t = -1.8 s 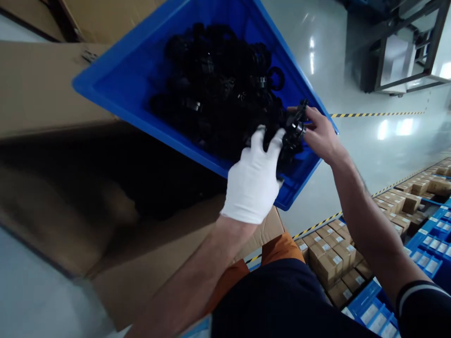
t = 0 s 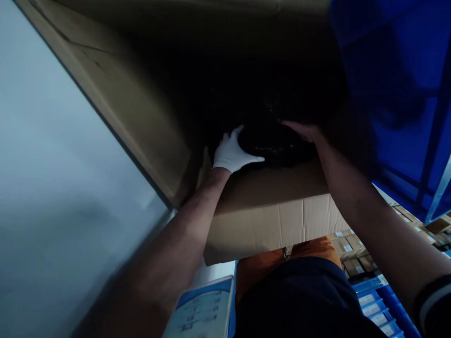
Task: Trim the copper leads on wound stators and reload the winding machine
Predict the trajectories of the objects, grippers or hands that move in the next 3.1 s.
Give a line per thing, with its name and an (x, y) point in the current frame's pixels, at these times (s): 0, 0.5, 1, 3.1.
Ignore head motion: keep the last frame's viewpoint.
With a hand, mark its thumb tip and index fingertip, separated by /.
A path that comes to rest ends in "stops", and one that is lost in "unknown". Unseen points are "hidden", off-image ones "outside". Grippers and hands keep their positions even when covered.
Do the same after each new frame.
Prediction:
bunch of black plastic rings: (271, 143) (272, 143) (270, 148) outside
left hand: (263, 160)/(240, 125) (260, 166)/(245, 126) (261, 176)/(246, 127) unknown

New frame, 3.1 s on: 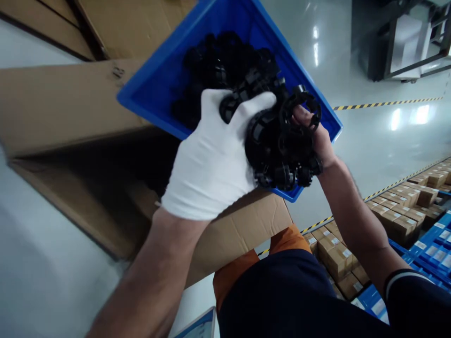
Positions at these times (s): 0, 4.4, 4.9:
bunch of black plastic rings: hidden (196, 192) (116, 228)
left hand: (254, 162)/(265, 99) (202, 217)/(171, 184) unknown
right hand: (295, 96)/(273, 109) (200, 166)/(197, 180) (160, 161)/(114, 177)

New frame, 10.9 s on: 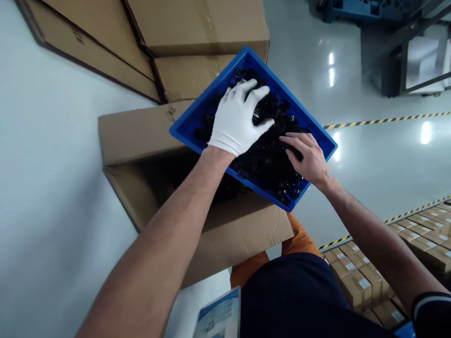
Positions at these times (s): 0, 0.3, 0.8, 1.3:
small handful of black plastic rings: (259, 108) (267, 81) (230, 93) hidden
left hand: (268, 124)/(266, 93) (282, 86)/(274, 74) (241, 93)/(233, 79) (295, 136)/(287, 102)
right hand: (288, 149)/(275, 141) (293, 164)/(282, 160) (314, 177)/(311, 170) (324, 150)/(333, 134)

